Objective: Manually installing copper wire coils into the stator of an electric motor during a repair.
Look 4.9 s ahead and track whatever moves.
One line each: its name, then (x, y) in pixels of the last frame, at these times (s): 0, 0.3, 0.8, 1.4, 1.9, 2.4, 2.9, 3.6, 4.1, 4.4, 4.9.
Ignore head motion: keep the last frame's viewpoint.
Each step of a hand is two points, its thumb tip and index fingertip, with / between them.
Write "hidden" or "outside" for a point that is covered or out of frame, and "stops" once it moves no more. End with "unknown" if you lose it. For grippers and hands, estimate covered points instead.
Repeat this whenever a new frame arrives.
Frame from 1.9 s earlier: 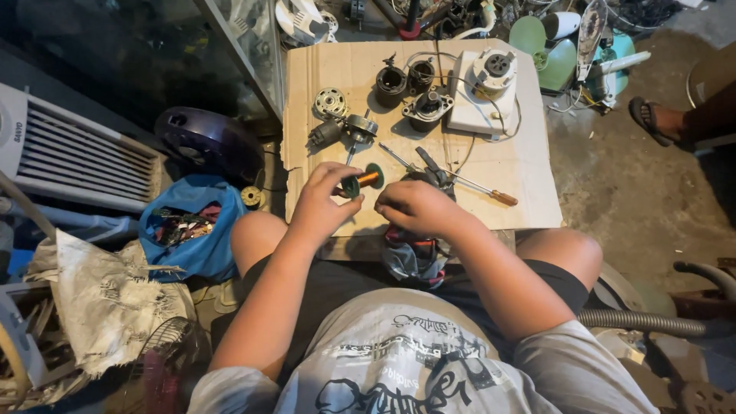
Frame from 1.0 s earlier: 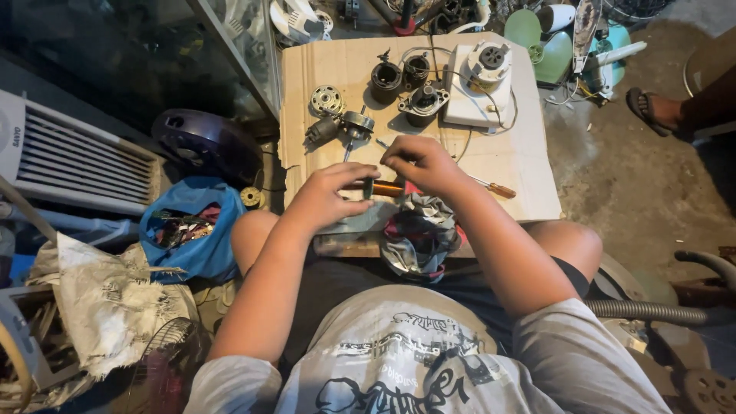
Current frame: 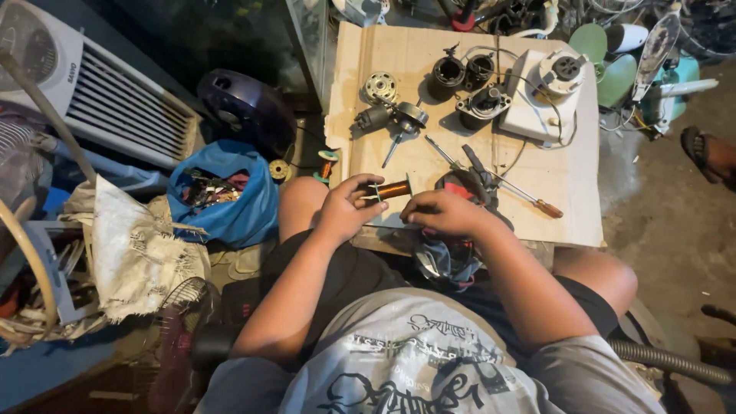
green spool of copper wire: (393, 189) (400, 203) (404, 261) (358, 244) (369, 177) (389, 147) (411, 116) (434, 82) (427, 94) (435, 93) (434, 98)
green wire spool with cream end: (328, 166) (328, 166) (324, 162) (381, 152) (458, 174) (451, 195) stops
round metal motor with long shaft: (409, 118) (409, 118) (409, 118) (409, 118) (409, 118) (413, 124) (427, 116) (433, 111) (430, 112) stops
left hand: (387, 209)/(379, 180) (397, 221)/(389, 190) (391, 270)/(395, 238) (355, 233)/(373, 230) (387, 184)/(378, 174) (395, 174)/(386, 170) (417, 124)/(404, 121) (447, 80)/(441, 74) (438, 92)/(430, 88) (441, 94)/(435, 93) (445, 105)/(435, 90)
right hand: (409, 223)/(405, 219) (428, 189)/(419, 187) (333, 159)/(311, 147) (376, 162)/(374, 139) (453, 181)/(466, 159) (446, 197)/(459, 178) stops

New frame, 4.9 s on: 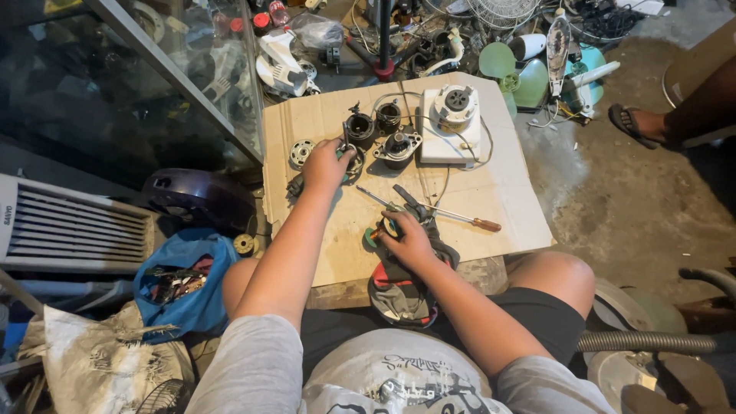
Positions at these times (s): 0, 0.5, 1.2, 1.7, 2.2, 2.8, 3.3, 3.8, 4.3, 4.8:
green spool of copper wire: (342, 151) (333, 158) (289, 255) (282, 255) (277, 247) (303, 213) (343, 215) (326, 135) (297, 73) (327, 91)
green wire spool with cream end: (381, 233) (382, 227) (339, 116) (333, 138) stops
left hand: (353, 154)/(341, 144) (347, 160)/(332, 150) (282, 244)/(279, 240) (278, 243)/(273, 239) (279, 248)/(267, 233) (319, 228)/(287, 215) (345, 239)/(329, 197) (330, 156)/(323, 116) (314, 95)/(284, 67) (325, 112)/(309, 72)
right hand: (381, 235)/(383, 214) (381, 229)/(386, 207) (340, 124)/(331, 96) (338, 153)/(345, 112) (362, 184)/(368, 170) (331, 239)/(329, 233) (338, 194)/(337, 194) (332, 126)/(331, 122) (330, 108)/(326, 108) (339, 99)/(335, 99)

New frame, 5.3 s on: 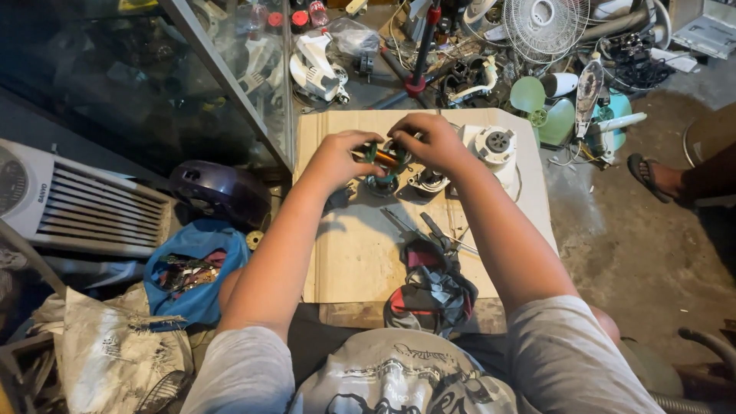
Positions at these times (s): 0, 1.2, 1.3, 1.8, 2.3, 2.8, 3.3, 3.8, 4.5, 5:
green spool of copper wire: (386, 158) (340, 202) (334, 213) (334, 216) (337, 228) (350, 260) (354, 269) (354, 269) hidden hidden
green wire spool with cream end: (384, 164) (384, 164) (383, 166) (389, 177) (396, 214) (400, 220) (395, 218) (387, 232) (391, 224) (398, 229)
round metal motor with long shaft: (382, 183) (380, 186) (378, 184) (382, 188) (387, 223) (391, 230) (388, 230) (384, 235) (386, 232) (390, 233)
grey motor armature: (337, 199) (337, 199) (337, 199) (335, 196) (340, 195) (354, 228) (357, 237) (355, 237) (357, 234) (351, 240)
left hand: (381, 173)/(379, 135) (328, 196)/(328, 190) (323, 198)/(326, 197) (330, 196)/(324, 194) (340, 209)/(326, 191) (361, 241)/(345, 245) (365, 250)/(344, 251) (363, 245)/(344, 249) (387, 255)/(371, 219) (381, 250)/(377, 246)
right hand: (395, 135)/(392, 132) (375, 206)/(391, 189) (374, 203)/(385, 189) (384, 206)/(390, 201) (393, 243)/(400, 237) (399, 249)/(405, 244) (396, 248)/(404, 242) (395, 254)/(399, 246) (394, 251)/(400, 243) (402, 255)/(407, 244)

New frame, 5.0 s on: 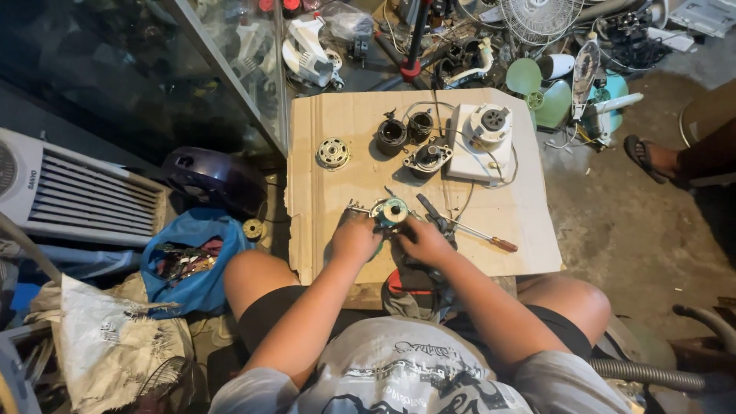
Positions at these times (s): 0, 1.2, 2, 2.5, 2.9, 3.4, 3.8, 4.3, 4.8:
green wire spool with cream end: (393, 213) (394, 219) (393, 211) (396, 208) (395, 206) (427, 192) (436, 191) (440, 175) (387, 152)
round metal motor with long shaft: (386, 219) (386, 225) (385, 218) (386, 218) (387, 216) (411, 199) (418, 196) (419, 182) (375, 167)
black cylindrical stator housing: (390, 136) (390, 136) (390, 136) (390, 136) (390, 136) (390, 136) (390, 138) (385, 160) (364, 184)
left hand: (377, 235)/(373, 231) (376, 238)/(375, 222) (387, 234)/(373, 201) (387, 240)/(372, 201) (381, 249)/(365, 228) (370, 257)/(358, 241) (395, 170)/(369, 127) (392, 181)/(379, 147) (369, 197)/(363, 160)
right hand: (398, 239)/(403, 228) (395, 231)/(392, 207) (397, 235)/(393, 197) (393, 242)/(385, 201) (390, 236)/(390, 208) (402, 219)/(412, 192) (406, 218)/(420, 194) (408, 204)/(423, 169) (371, 187)/(379, 165)

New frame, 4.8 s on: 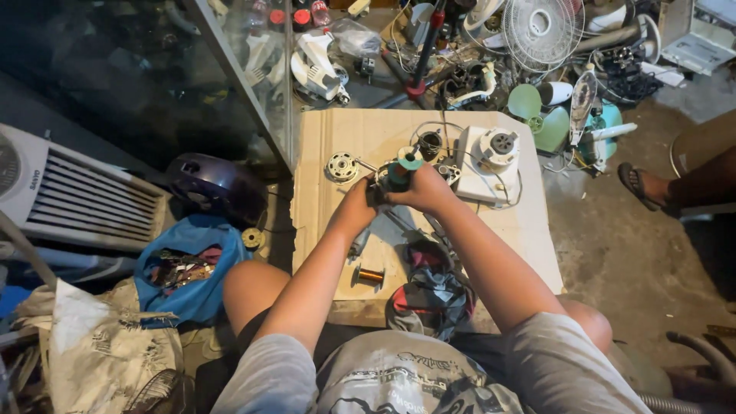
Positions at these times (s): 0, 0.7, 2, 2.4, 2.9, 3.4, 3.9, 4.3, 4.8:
green spool of copper wire: (369, 276) (369, 276) (369, 276) (372, 272) (392, 299) (379, 273) (375, 262) (403, 303) (369, 258)
green wire spool with cream end: (405, 166) (394, 177) (399, 185) stops
black cylindrical stator housing: (376, 195) (377, 195) (388, 202) (396, 199) stops
left hand: (382, 209)/(377, 173) (365, 189)/(367, 178) (374, 192)/(368, 181) (370, 289)/(375, 260) (394, 315)/(397, 290) (389, 298)/(378, 262) (387, 297)/(369, 267) (403, 329)/(397, 290) (375, 285)/(366, 258)
right hand: (385, 199)/(394, 178) (387, 205)/(390, 171) (396, 212)/(414, 166) (425, 265)/(435, 235) (415, 301)/(411, 269) (414, 323)/(407, 299) (393, 293)/(391, 290) (407, 274)/(405, 271) (393, 309)/(401, 302)

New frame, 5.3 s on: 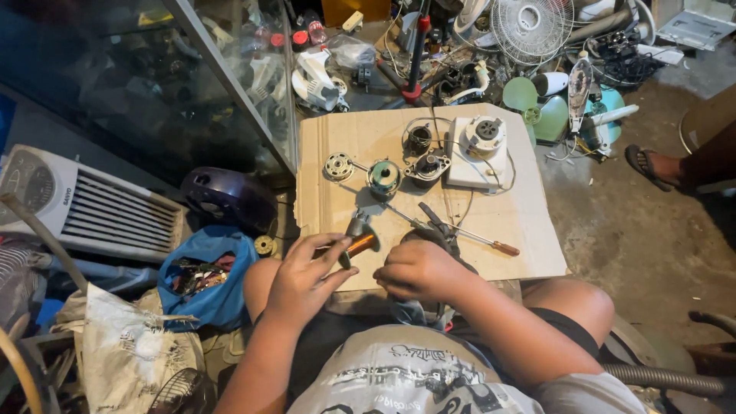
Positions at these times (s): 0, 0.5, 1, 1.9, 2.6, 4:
green spool of copper wire: (359, 245) (356, 252) (361, 257) (361, 252) (365, 271) (358, 250)
left hand: (356, 270)/(351, 247) (353, 278)/(351, 254) (352, 281)/(353, 261) (359, 274)/(356, 250) (364, 294)/(362, 273) (358, 275)/(352, 250)

